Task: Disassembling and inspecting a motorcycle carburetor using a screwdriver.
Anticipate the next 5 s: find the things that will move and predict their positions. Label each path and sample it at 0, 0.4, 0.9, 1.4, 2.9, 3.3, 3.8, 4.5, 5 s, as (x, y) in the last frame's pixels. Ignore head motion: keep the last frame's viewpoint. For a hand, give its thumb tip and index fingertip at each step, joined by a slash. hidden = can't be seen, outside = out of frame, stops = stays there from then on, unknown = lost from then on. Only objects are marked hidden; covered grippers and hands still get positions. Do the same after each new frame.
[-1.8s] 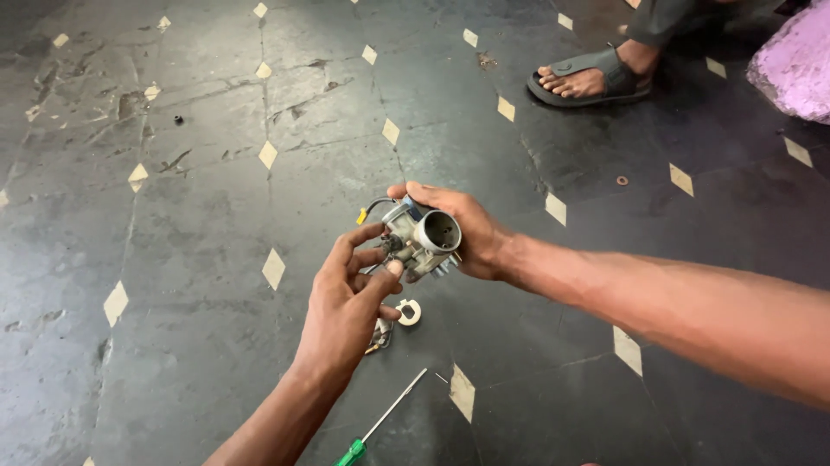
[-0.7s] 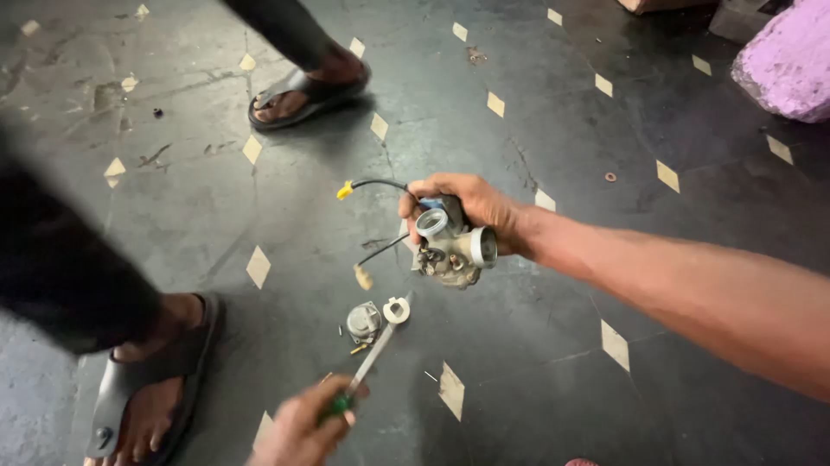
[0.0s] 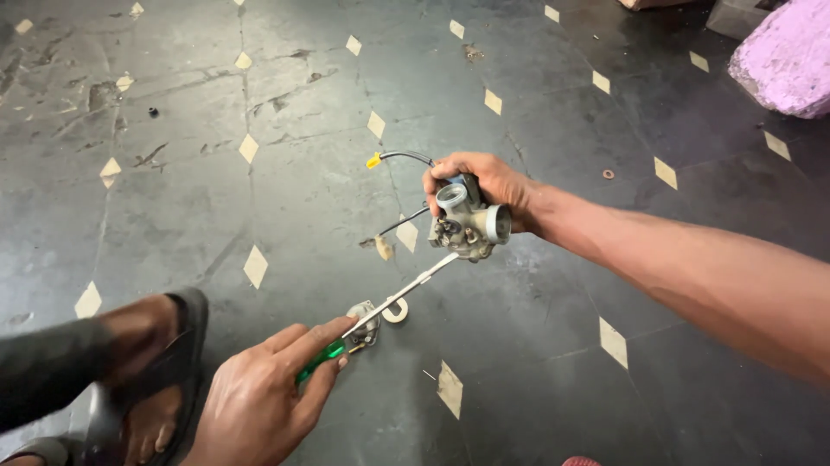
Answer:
green-handled screwdriver: (371, 315) (369, 309) (370, 293) (364, 318) (372, 306) (361, 300) stops
left hand: (340, 366)/(356, 318) (343, 354)/(349, 307) (339, 357)/(349, 294) (339, 339)/(354, 340) (341, 326)/(333, 331) (336, 325)/(323, 318) (331, 316)/(317, 314) (357, 333)/(325, 320) (349, 319)/(323, 318)
right hand: (438, 168)/(430, 189) (440, 161)/(431, 184) (448, 149)/(441, 168) (446, 162)/(440, 181) (454, 156)/(447, 176) stops

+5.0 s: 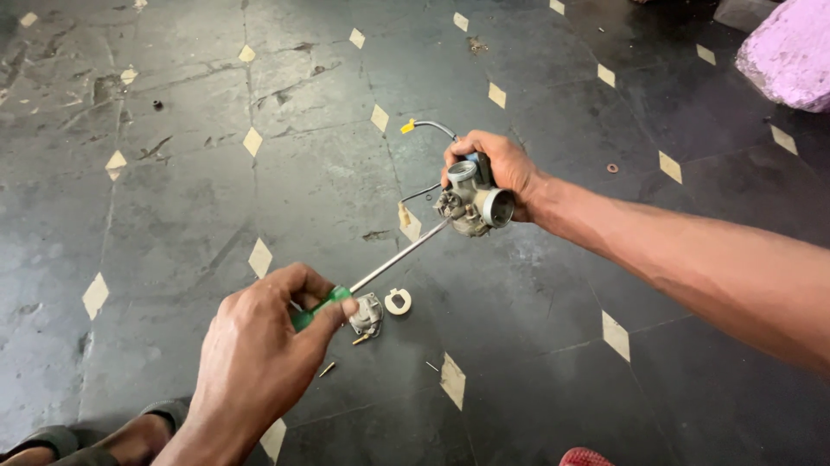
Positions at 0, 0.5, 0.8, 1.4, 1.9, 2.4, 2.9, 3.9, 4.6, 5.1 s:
metal carburetor body with wires: (471, 199) (473, 201) (471, 200) (506, 192) (523, 185) (520, 187) (518, 190) stops
green-handled screwdriver: (363, 282) (363, 280) (365, 283) (403, 265) (425, 249) (418, 256) (418, 265) (410, 269) (409, 270) (406, 274)
left hand: (353, 307)/(327, 306) (352, 304)/(328, 309) (360, 316)/(332, 293) (390, 273)/(376, 280) (409, 272)/(392, 254) (404, 280)/(389, 270) (392, 277)/(385, 281) (396, 298)/(376, 273) (391, 280)/(374, 279) (395, 298)/(385, 293)
right hand: (456, 144)/(451, 163) (456, 144)/(453, 163) (457, 143)/(452, 163) (492, 135)/(486, 154) (515, 131)/(509, 148) (512, 132)/(504, 152) (506, 135)/(499, 156) (502, 135)/(495, 156) stops

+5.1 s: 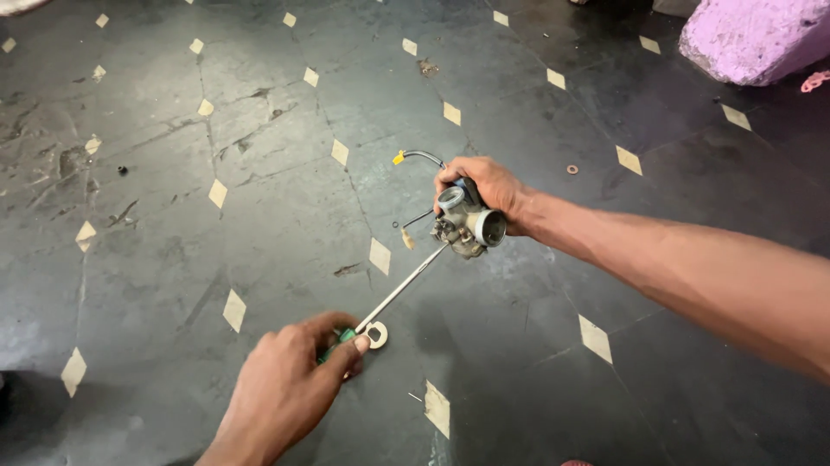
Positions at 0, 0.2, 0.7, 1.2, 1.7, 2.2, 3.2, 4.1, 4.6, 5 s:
metal carburetor body with wires: (466, 220) (463, 221) (438, 236) (445, 240) (459, 230) (465, 228) (465, 229) (466, 238) stops
green-handled screwdriver: (370, 318) (374, 340) (374, 257) (379, 273) (353, 309) (363, 316) (356, 295) (363, 297) stops
small metal adjustment screw: hidden hidden (430, 263) (421, 279) (394, 411) stops
left hand: (361, 345)/(352, 340) (361, 343)/(381, 356) (431, 275)/(416, 269) (416, 293)/(408, 306) (349, 353)/(355, 319) (340, 358)/(352, 311) (327, 329)/(339, 290) (326, 325)/(319, 298) (328, 325)/(313, 302) (334, 305)/(307, 304)
right hand: (444, 171)/(440, 190) (440, 171)/(437, 190) (412, 183)/(410, 204) (417, 188)/(415, 210) (431, 179)/(431, 199) (435, 180)/(435, 200) (435, 183)/(435, 203) (437, 194)/(439, 214) (437, 199)/(438, 219) (434, 200)/(436, 220)

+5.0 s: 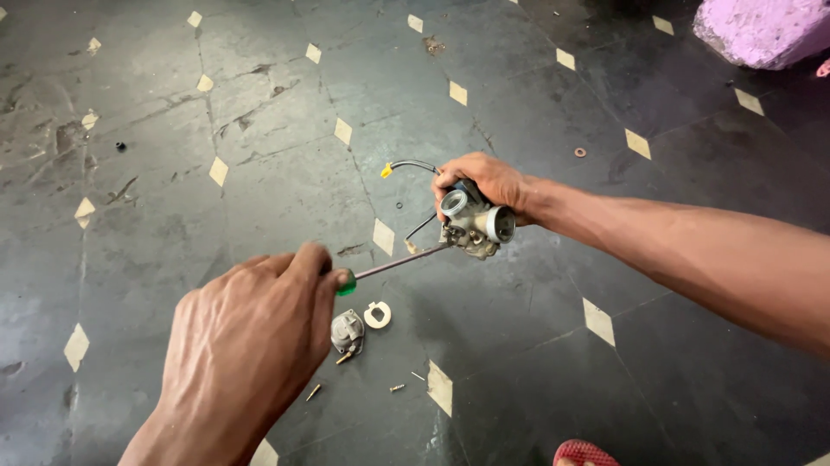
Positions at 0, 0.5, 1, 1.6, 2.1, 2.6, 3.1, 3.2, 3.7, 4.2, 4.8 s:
metal carburetor body with wires: (472, 221) (472, 223) (470, 225) (471, 226) (471, 227) (471, 228) (471, 228) (469, 232) (462, 225) (438, 245) (432, 245)
green-handled screwdriver: (366, 273) (364, 271) (364, 276) (364, 270) (367, 277) (366, 275) (366, 278) (365, 281) (356, 278) (435, 251) (449, 293)
left hand: (336, 281)/(308, 280) (329, 291)/(308, 274) (327, 301)/(310, 282) (336, 277)/(309, 277) (331, 292)/(308, 289) (330, 294)/(311, 272) (328, 307)/(318, 277) (331, 295)/(316, 288) (335, 311)/(325, 309) (411, 284)/(412, 269) (387, 285)/(392, 268)
right hand: (440, 177)/(441, 198) (438, 181)/(439, 201) (439, 181)/(440, 203) (436, 185)/(437, 206) (438, 185)/(439, 206) (437, 186)/(439, 207) (437, 189)/(439, 208) (435, 190)/(438, 210) (429, 183)/(429, 204) (397, 199)/(398, 224) (392, 197)/(396, 223)

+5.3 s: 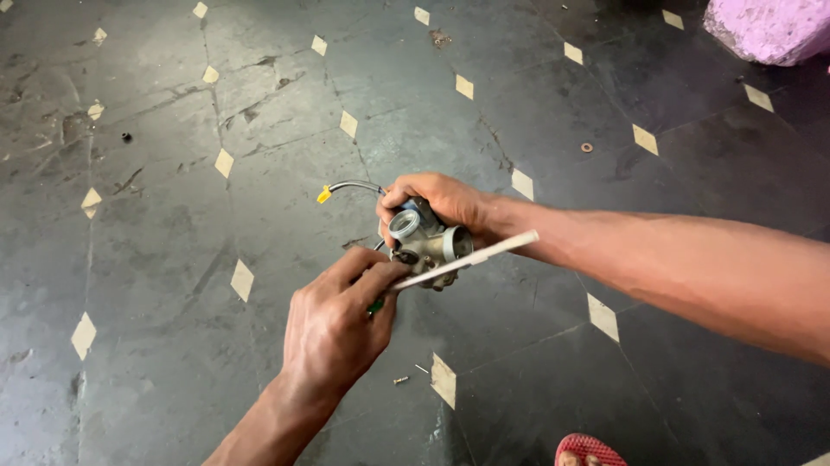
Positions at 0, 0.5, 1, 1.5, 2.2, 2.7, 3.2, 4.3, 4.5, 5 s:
metal carburetor body with wires: (428, 243) (426, 247) (436, 238) (437, 238) (409, 264) (392, 259) (379, 286) (327, 284) (318, 285) (367, 284)
green-handled screwdriver: (438, 272) (445, 301) (381, 315) (333, 323) (344, 289) (349, 275) (331, 292) (326, 330) (318, 333) (316, 273)
left hand: (393, 291)/(400, 268) (376, 295)/(387, 274) (370, 338)/(360, 329) (345, 356)/(344, 344) (369, 293)/(368, 283) (388, 286)/(366, 259) (357, 301)/(359, 281) (294, 292)/(348, 299) (288, 288)/(338, 295) (356, 295)/(335, 278)
right hand: (386, 196)/(390, 221) (384, 198)/(388, 225) (398, 190)/(402, 216) (400, 189)/(404, 215) (380, 200)/(384, 231) (371, 182)/(367, 227) (354, 210)/(338, 256) (354, 217)/(357, 270) (350, 222)/(354, 273) (344, 241)/(321, 258)

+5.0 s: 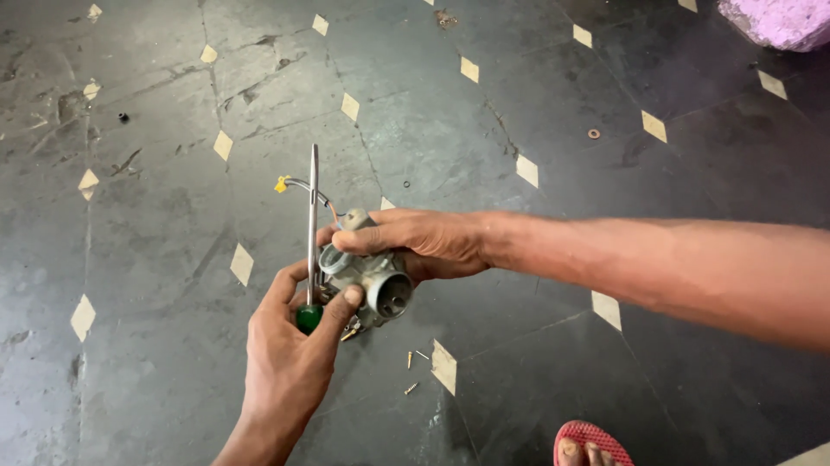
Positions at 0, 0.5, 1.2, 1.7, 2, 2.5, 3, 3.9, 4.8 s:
metal carburetor body with wires: (366, 276) (398, 262) (401, 273) (393, 279) (367, 317) (356, 307) (403, 232) (408, 222) (425, 239)
green-handled screwdriver: (311, 265) (335, 261) (346, 264) (338, 266) (287, 265) (279, 264) (349, 402) (352, 425) hidden
left hand: (354, 287)/(333, 268) (376, 309)/(351, 255) (385, 325)/(358, 286) (360, 319)/(344, 295) (329, 328)/(318, 308) (321, 314)/(309, 290) (345, 427)/(336, 421) (325, 309)/(331, 303) (423, 357)/(420, 343)
right hand: (342, 232)/(318, 248) (372, 208)/(345, 242) (378, 262)/(361, 263) (366, 303)/(344, 279) (395, 377)/(339, 300) (367, 344)/(317, 296) (394, 191)/(381, 237) (402, 176)/(385, 214) (408, 173)/(387, 222)

